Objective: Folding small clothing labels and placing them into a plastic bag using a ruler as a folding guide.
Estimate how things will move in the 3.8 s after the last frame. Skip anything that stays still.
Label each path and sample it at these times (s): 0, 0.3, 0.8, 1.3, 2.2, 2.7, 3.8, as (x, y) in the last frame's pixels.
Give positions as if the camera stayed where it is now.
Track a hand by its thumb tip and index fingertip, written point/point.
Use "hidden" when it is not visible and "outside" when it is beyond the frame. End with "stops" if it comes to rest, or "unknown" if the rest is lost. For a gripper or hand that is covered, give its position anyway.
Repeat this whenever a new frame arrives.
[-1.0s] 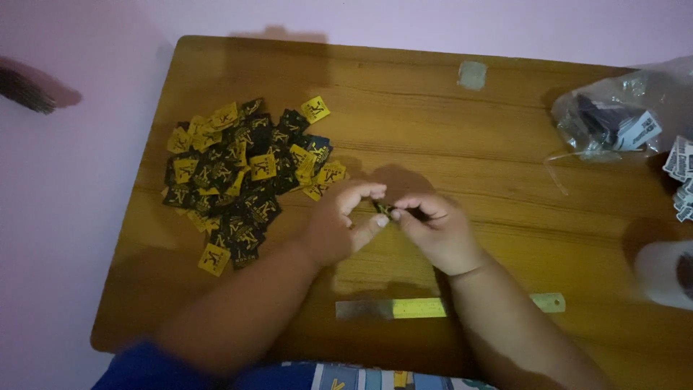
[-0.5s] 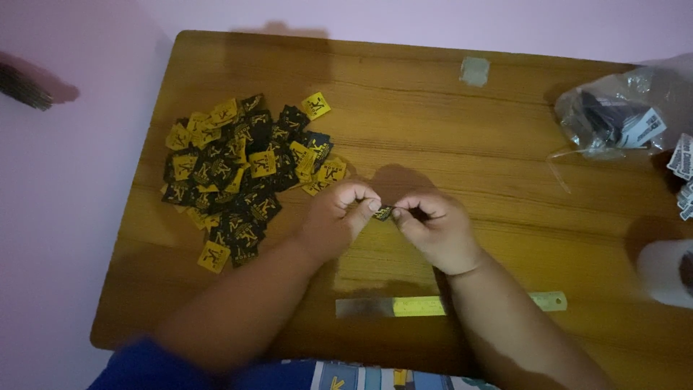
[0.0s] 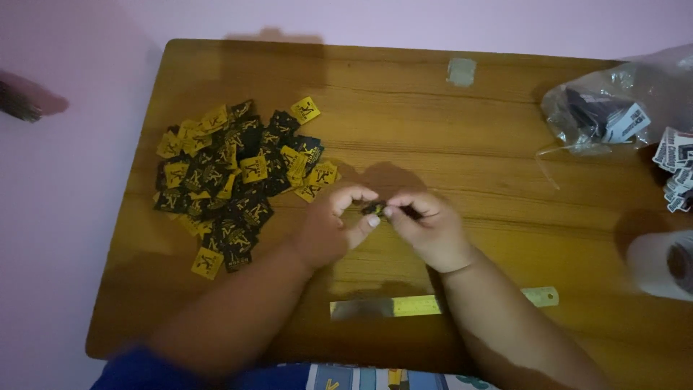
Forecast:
black and yellow clothing label: (374, 208) (380, 218) (376, 215) (376, 223) (457, 153) stops
black and yellow clothing label: (323, 174) (323, 174) (323, 174) (323, 174) (323, 174) (335, 179) (342, 185)
metal ruler: (443, 304) (443, 304) (443, 304) (443, 304) (443, 304) (443, 304) (436, 273)
left hand: (377, 214)/(374, 203) (376, 206)/(367, 227) (367, 199)/(368, 211) (373, 208)/(373, 213) (324, 181)/(314, 150) (328, 180)/(327, 170) (345, 195)/(325, 206)
right hand: (385, 213)/(386, 208) (379, 219)/(380, 216) (383, 216)/(384, 207) (383, 217)/(382, 210) (408, 198)/(423, 167) (366, 294)/(355, 253) (370, 254)/(371, 237)

